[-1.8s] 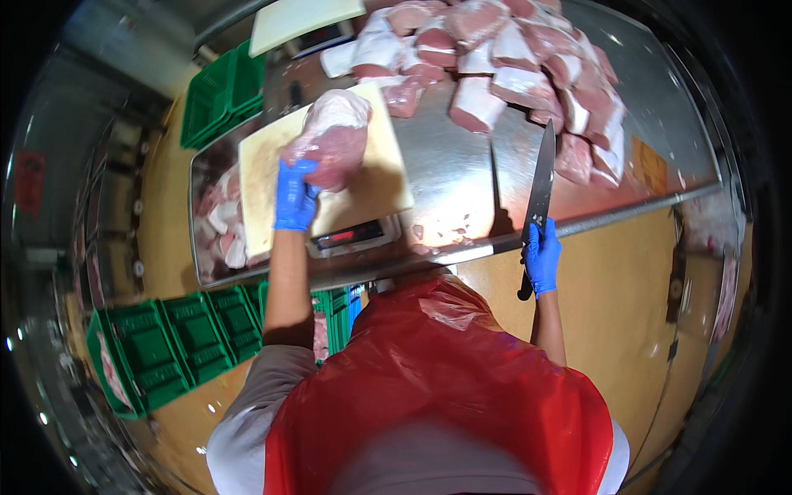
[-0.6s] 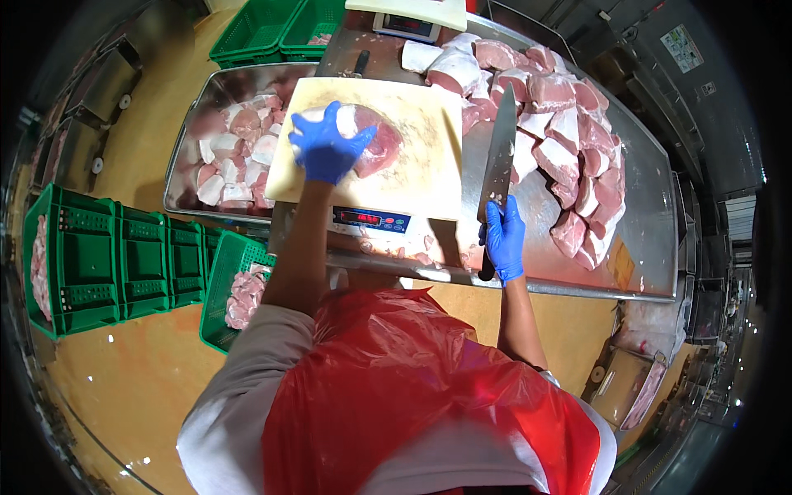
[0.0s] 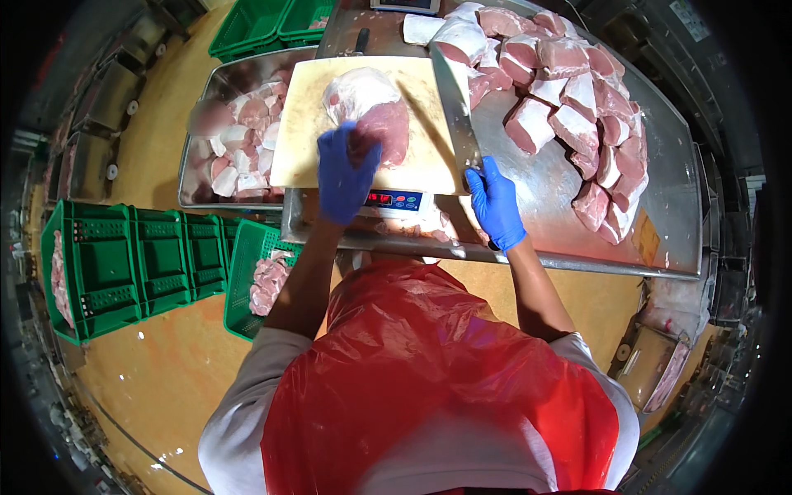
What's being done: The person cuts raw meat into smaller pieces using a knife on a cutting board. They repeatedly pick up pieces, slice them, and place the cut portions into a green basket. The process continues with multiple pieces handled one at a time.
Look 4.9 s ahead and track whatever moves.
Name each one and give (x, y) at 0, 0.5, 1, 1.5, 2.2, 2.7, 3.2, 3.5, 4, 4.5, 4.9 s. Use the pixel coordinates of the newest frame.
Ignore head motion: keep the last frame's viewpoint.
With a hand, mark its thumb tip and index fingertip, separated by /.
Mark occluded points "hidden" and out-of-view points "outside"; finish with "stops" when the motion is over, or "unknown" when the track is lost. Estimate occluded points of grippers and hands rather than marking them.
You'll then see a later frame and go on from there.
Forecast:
large black-handled knife: (463, 136) (367, 99) (458, 160) (362, 112) (502, 162) (463, 128) (474, 155) (433, 127) (408, 153) (404, 98) (438, 162)
rounded pork chunk with fat cap: (368, 115) (358, 121) (368, 119) (360, 113) (367, 116) (367, 116) (390, 106) (382, 115) (388, 111) stops
left hand: (377, 151)/(359, 130) (379, 157)/(373, 143) (359, 167)/(355, 159) (395, 162)/(390, 148) (310, 228)/(298, 220) (316, 155)/(310, 141) (378, 131)/(374, 89) (366, 135)/(354, 131) (353, 147)/(348, 157) (398, 154)/(388, 136) (371, 179)/(362, 169)
right hand: (470, 172)/(475, 169) (399, 130)/(407, 122) (492, 172)/(493, 162) (404, 137)/(405, 125) (535, 180)/(536, 171) (466, 160)/(472, 159) (470, 175)/(460, 167) (438, 158)/(443, 155) (439, 182)/(443, 171) (440, 139)/(442, 130) (470, 180)/(468, 169)

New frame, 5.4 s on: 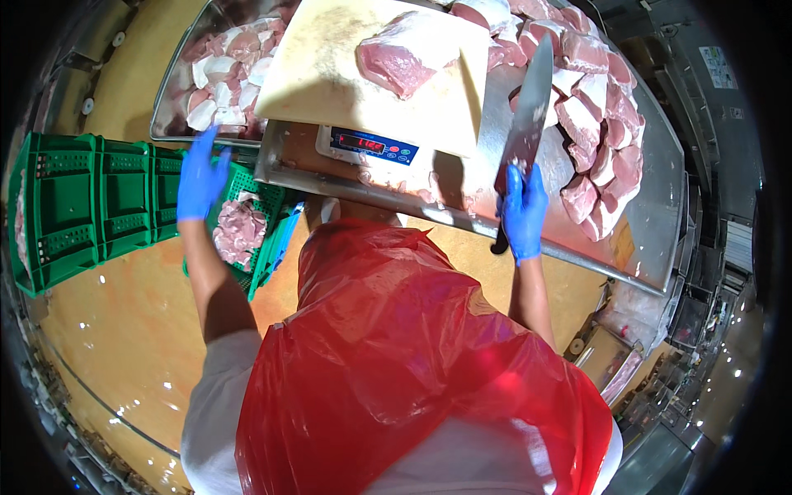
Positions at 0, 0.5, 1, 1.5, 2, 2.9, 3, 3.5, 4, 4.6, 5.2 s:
large black-handled knife: (523, 136) (521, 115) (479, 121) (356, 40) (481, 119) (358, 59) (406, 96) (377, 77) (565, 108) (496, 121) (401, 92)
rounded pork chunk with fat cap: (406, 53) (420, 56) (389, 50) (398, 43) (400, 56) (405, 45) (407, 55) (409, 53) (409, 53) (390, 54) (391, 57)
left hand: (226, 160)/(216, 135) (421, 70)/(446, 40) (349, 71)/(353, 49) (360, 79)/(357, 78) (360, 98)/(358, 78) (378, 90)/(375, 93) (381, 95)/(376, 99) (351, 117)/(351, 115) (309, 100)/(295, 75) (363, 72)/(341, 42) (367, 96)/(358, 105)
right hand: (512, 171)/(513, 173) (508, 157)/(512, 160) (480, 168)/(489, 168) (385, 89)/(390, 78) (512, 171)/(520, 166) (398, 99)/(398, 88) (450, 138)/(447, 125) (410, 110)/(412, 101) (538, 137)/(543, 125) (488, 162)/(497, 153) (438, 118)/(437, 108)

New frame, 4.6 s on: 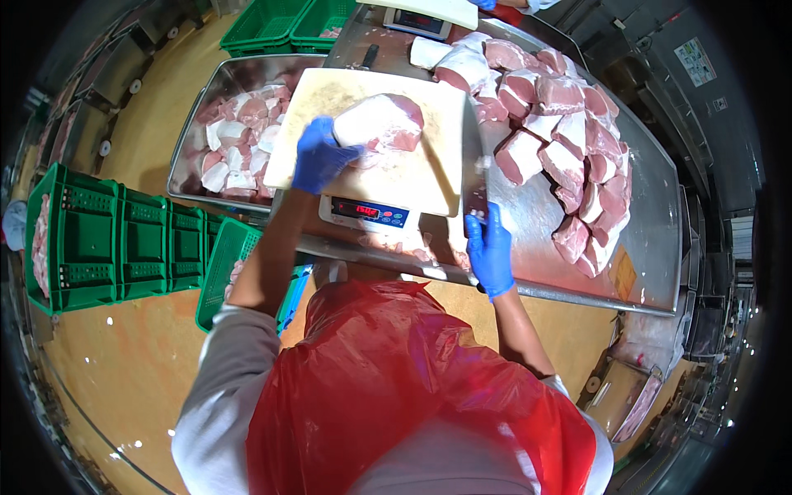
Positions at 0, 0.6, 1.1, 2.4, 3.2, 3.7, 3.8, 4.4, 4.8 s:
large black-handled knife: (474, 179) (390, 162) (372, 137) (380, 137) (472, 218) (496, 180) (488, 203) (386, 148) (410, 159)
rounded pork chunk with fat cap: (377, 127) (377, 131) (377, 129) (381, 130) (383, 130) (398, 127) (379, 144) (372, 131) (374, 129)
pale meat trimming: hidden (363, 162) (357, 184) (346, 137) (226, 265) hidden hidden hidden hidden
left hand: (356, 145)/(335, 118) (361, 167)/(353, 176) (349, 197)/(341, 198) (351, 140)/(341, 140) (218, 263)/(212, 255) (385, 151)/(414, 103) (357, 142)/(400, 127) (358, 169)/(356, 154) (297, 211)/(294, 200)
right hand: (470, 218)/(478, 208) (424, 183)/(422, 174) (402, 172)/(401, 159) (398, 192)/(405, 171) (476, 255)/(483, 248) (485, 221)/(496, 219) (481, 237)/(490, 235) (408, 178)/(416, 169) (440, 169)/(443, 160)

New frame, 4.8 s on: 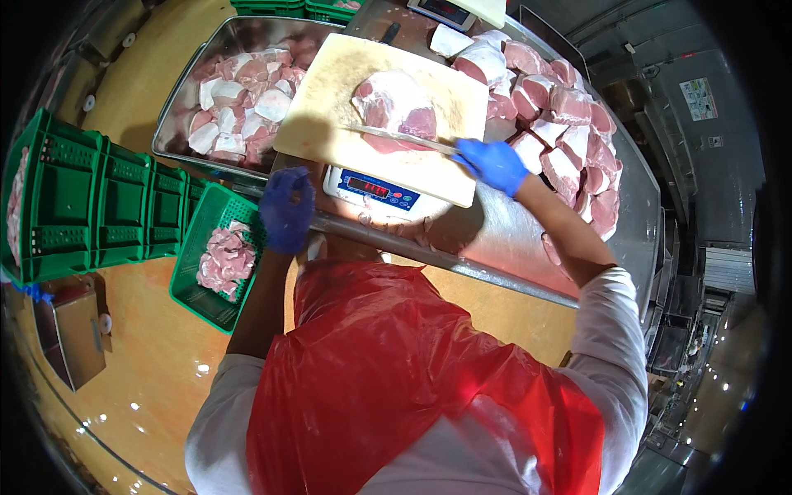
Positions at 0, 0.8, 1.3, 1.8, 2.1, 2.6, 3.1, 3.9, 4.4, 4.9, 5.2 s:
large black-handled knife: (427, 144) (362, 115) (467, 146) (405, 148) (493, 192) (503, 145) (499, 181) (387, 140) (453, 153) (451, 179) (536, 203)
rounded pork chunk with fat cap: (395, 108) (394, 104) (399, 111) (399, 111) (399, 111) (399, 111) (403, 115) (407, 125) (402, 136) (409, 133) (409, 133)
thin pink meat strip: hidden hidden (360, 155) (371, 152) (277, 184) hidden hidden hidden hidden hidden hidden
small pink meat slice: hidden hidden hidden hidden hidden hidden hidden hidden hidden (380, 176) (233, 208)
left hand: (304, 181)/(303, 170) (391, 167)/(391, 159) (336, 173)/(327, 172) (348, 158)/(346, 165) (252, 185)/(244, 182) (277, 87)/(271, 62) (381, 83)/(382, 72) (326, 179)/(327, 173) (402, 176)/(399, 163) (377, 204)/(376, 201) (238, 218)/(237, 212)
right hand: (457, 159)/(459, 150) (402, 148)/(404, 134) (510, 169)/(513, 161) (432, 178)/(432, 166) (521, 228)/(525, 219) (491, 178)/(492, 182) (484, 215)/(486, 221) (414, 179)/(416, 165) (469, 203)/(477, 197) (483, 196)/(476, 186) (542, 223)/(546, 219)

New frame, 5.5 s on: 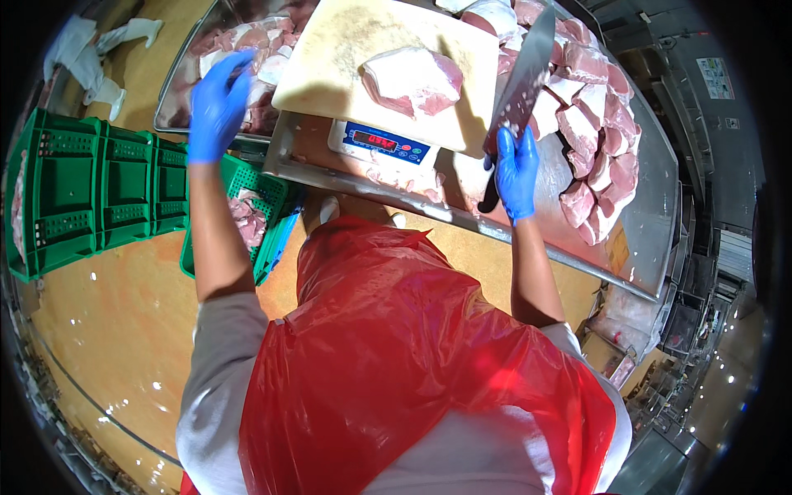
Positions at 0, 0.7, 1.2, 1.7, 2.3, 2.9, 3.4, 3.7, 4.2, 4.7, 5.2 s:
large black-handled knife: (515, 105) (429, 60) (459, 125) (454, 72) (518, 118) (525, 138) (480, 135) (547, 128) (484, 92) (583, 74) (529, 284)
rounded pork chunk with fat cap: (411, 80) (411, 80) (411, 80) (421, 73) (429, 73) (429, 73) (429, 73) (429, 73) (424, 73) hidden hidden
long pink meat strip: hidden hidden hidden hidden (408, 122) (381, 138) (378, 127) (230, 192) hidden hidden hidden
left hand: (249, 75)/(250, 55) (370, 113)/(370, 99) (369, 132)/(366, 133) (422, 119)/(425, 108) (395, 154)/(393, 153) (346, 174)/(340, 167) (322, 150)/(317, 142) (227, 197)/(224, 190) (222, 251)/(224, 244) (256, 90)/(256, 78) (542, 129)/(539, 104)
right hand: (501, 131)/(500, 127) (441, 103)/(448, 97) (495, 156)/(489, 138) (475, 111)/(478, 108) (549, 128)/(543, 119) (559, 157)/(562, 151) (510, 153)/(503, 142) (544, 164)/(546, 165) (487, 80)/(473, 73) (573, 85)/(563, 68) (518, 293)/(509, 293)

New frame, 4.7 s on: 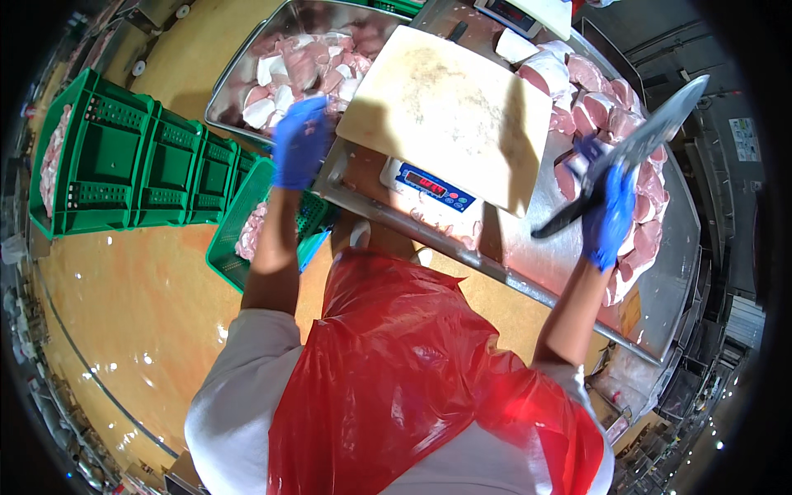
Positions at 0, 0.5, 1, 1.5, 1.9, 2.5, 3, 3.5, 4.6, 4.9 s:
large black-handled knife: (625, 155) (541, 338) (532, 359) (571, 301) (577, 247) (484, 156) (461, 176) (498, 178) (434, 102) (456, 244)
oblong pork chunk with fat cap: (582, 178) (585, 178) (574, 172) (573, 178) (483, 117) (473, 126) (476, 130) (477, 127) (482, 134) (473, 145)
pork end offcut: hidden hidden hidden hidden hidden hidden hidden hidden (408, 155) (316, 135)
left hand: (326, 113)/(328, 101) (578, 192)/(579, 166) (567, 187)/(562, 165) (557, 190)/(557, 167) (500, 216)/(505, 206) (430, 132)/(416, 100) (438, 148)/(420, 115) (439, 139)/(430, 113) (404, 163)/(413, 150) (306, 137)/(318, 119)
right hand: (615, 165)/(608, 146) (529, 345)/(520, 343) (521, 363)/(516, 359) (559, 309)/(553, 304) (567, 257)/(559, 258) (481, 202)/(489, 203) (469, 225)/(478, 216) (488, 233)/(499, 221) (430, 152)/(441, 136) (464, 290)/(474, 278)

